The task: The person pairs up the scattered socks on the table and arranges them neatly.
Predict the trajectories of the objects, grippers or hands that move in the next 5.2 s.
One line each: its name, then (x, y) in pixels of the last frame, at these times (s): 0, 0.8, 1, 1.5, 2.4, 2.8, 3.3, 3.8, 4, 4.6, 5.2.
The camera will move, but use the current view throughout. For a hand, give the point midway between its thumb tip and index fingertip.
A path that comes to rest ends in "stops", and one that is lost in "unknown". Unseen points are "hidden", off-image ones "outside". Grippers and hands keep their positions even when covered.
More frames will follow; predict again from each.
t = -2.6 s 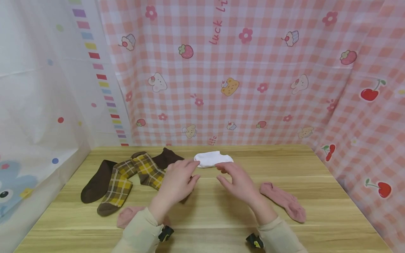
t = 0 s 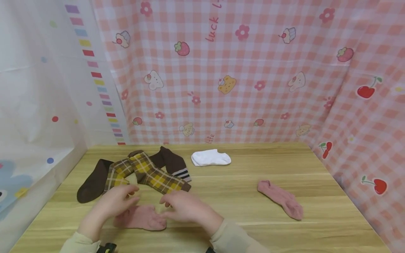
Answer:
pink ankle sock: (141, 218) (141, 218) (140, 219) (139, 220) (145, 207) (148, 198) (156, 190) (170, 185) (176, 183) (191, 177) (203, 177)
left hand: (143, 191) (139, 201) (138, 202) (134, 205) (139, 194) (143, 186) (149, 177) (160, 174) (164, 173) (178, 168) (190, 167)
right hand: (162, 205) (163, 213) (163, 215) (163, 215) (168, 201) (173, 190) (181, 180) (193, 174) (198, 172) (211, 168) (220, 168)

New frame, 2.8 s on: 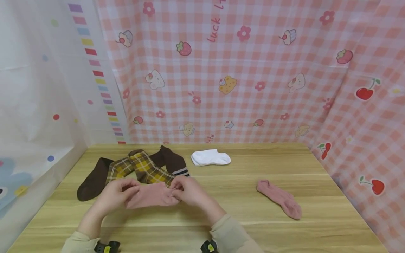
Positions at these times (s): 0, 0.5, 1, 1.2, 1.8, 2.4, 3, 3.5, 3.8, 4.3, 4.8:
pink ankle sock: (151, 195) (160, 187) (173, 182) (179, 181) (193, 176) (204, 176) (209, 179) (212, 180) (213, 181) (212, 182) (206, 180)
left hand: (143, 184) (150, 176) (160, 173) (165, 172) (178, 168) (190, 167) (197, 168) (200, 170) stops
right hand: (173, 188) (182, 179) (193, 173) (198, 171) (211, 167) (220, 168) (225, 171) stops

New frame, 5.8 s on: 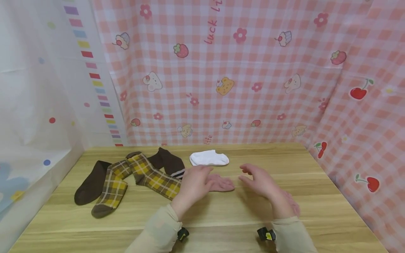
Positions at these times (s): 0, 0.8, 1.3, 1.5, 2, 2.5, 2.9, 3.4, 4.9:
pink ankle sock: (292, 204) (292, 204) (292, 204) (292, 204) (292, 204) (292, 204) (276, 195) (275, 195) (271, 199)
left hand: (212, 173) (231, 177) (240, 179) (244, 181) (256, 186) (260, 184) (259, 182) (259, 182) (256, 186)
right hand: (237, 170) (252, 172) (263, 174) (267, 176) (272, 182) (279, 187) (282, 190) (283, 196) (280, 200)

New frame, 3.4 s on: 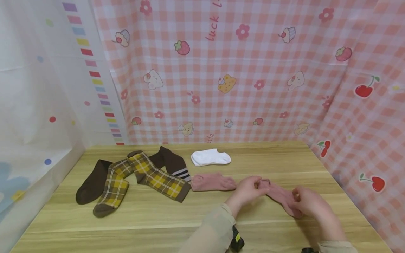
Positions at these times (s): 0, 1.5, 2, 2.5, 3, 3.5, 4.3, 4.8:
pink ankle sock: (280, 197) (276, 201) (272, 198) (268, 192) (263, 186) (260, 181) (250, 174) (238, 171)
left hand: (261, 181) (258, 186) (256, 183) (249, 177) (243, 174) (240, 171) (227, 163) (216, 161)
right hand: (286, 195) (283, 199) (282, 200) (280, 195) (278, 185) (276, 178) (265, 170) (255, 168)

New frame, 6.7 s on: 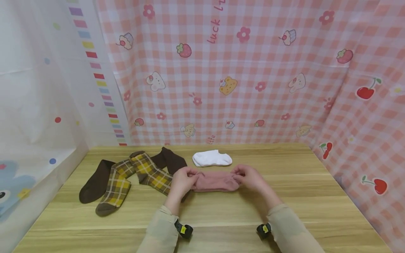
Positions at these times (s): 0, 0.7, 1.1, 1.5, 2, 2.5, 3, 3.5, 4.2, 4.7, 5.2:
pink ankle sock: (215, 181) (215, 182) (215, 182) (215, 182) (214, 183) (215, 180) (214, 170) stops
left hand: (198, 173) (192, 173) (203, 176) (206, 185) (206, 190) (207, 193) (207, 180) (206, 177) (205, 180) (206, 173) (197, 166)
right hand: (231, 173) (231, 172) (225, 175) (220, 181) (220, 189) (221, 190) (219, 177) (218, 173) (217, 175) (211, 168) (205, 167)

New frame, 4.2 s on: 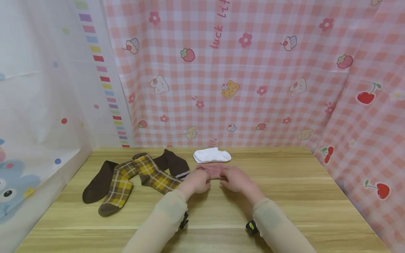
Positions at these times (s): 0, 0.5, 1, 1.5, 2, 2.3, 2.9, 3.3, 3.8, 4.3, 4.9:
left hand: (207, 182) (207, 175) (199, 167) (190, 165) (179, 161) (172, 159) (156, 157) (151, 156) (145, 155) stops
right hand: (219, 177) (213, 170) (207, 169) (202, 170) (195, 173) (193, 174) (187, 177) (185, 179) (185, 181) stops

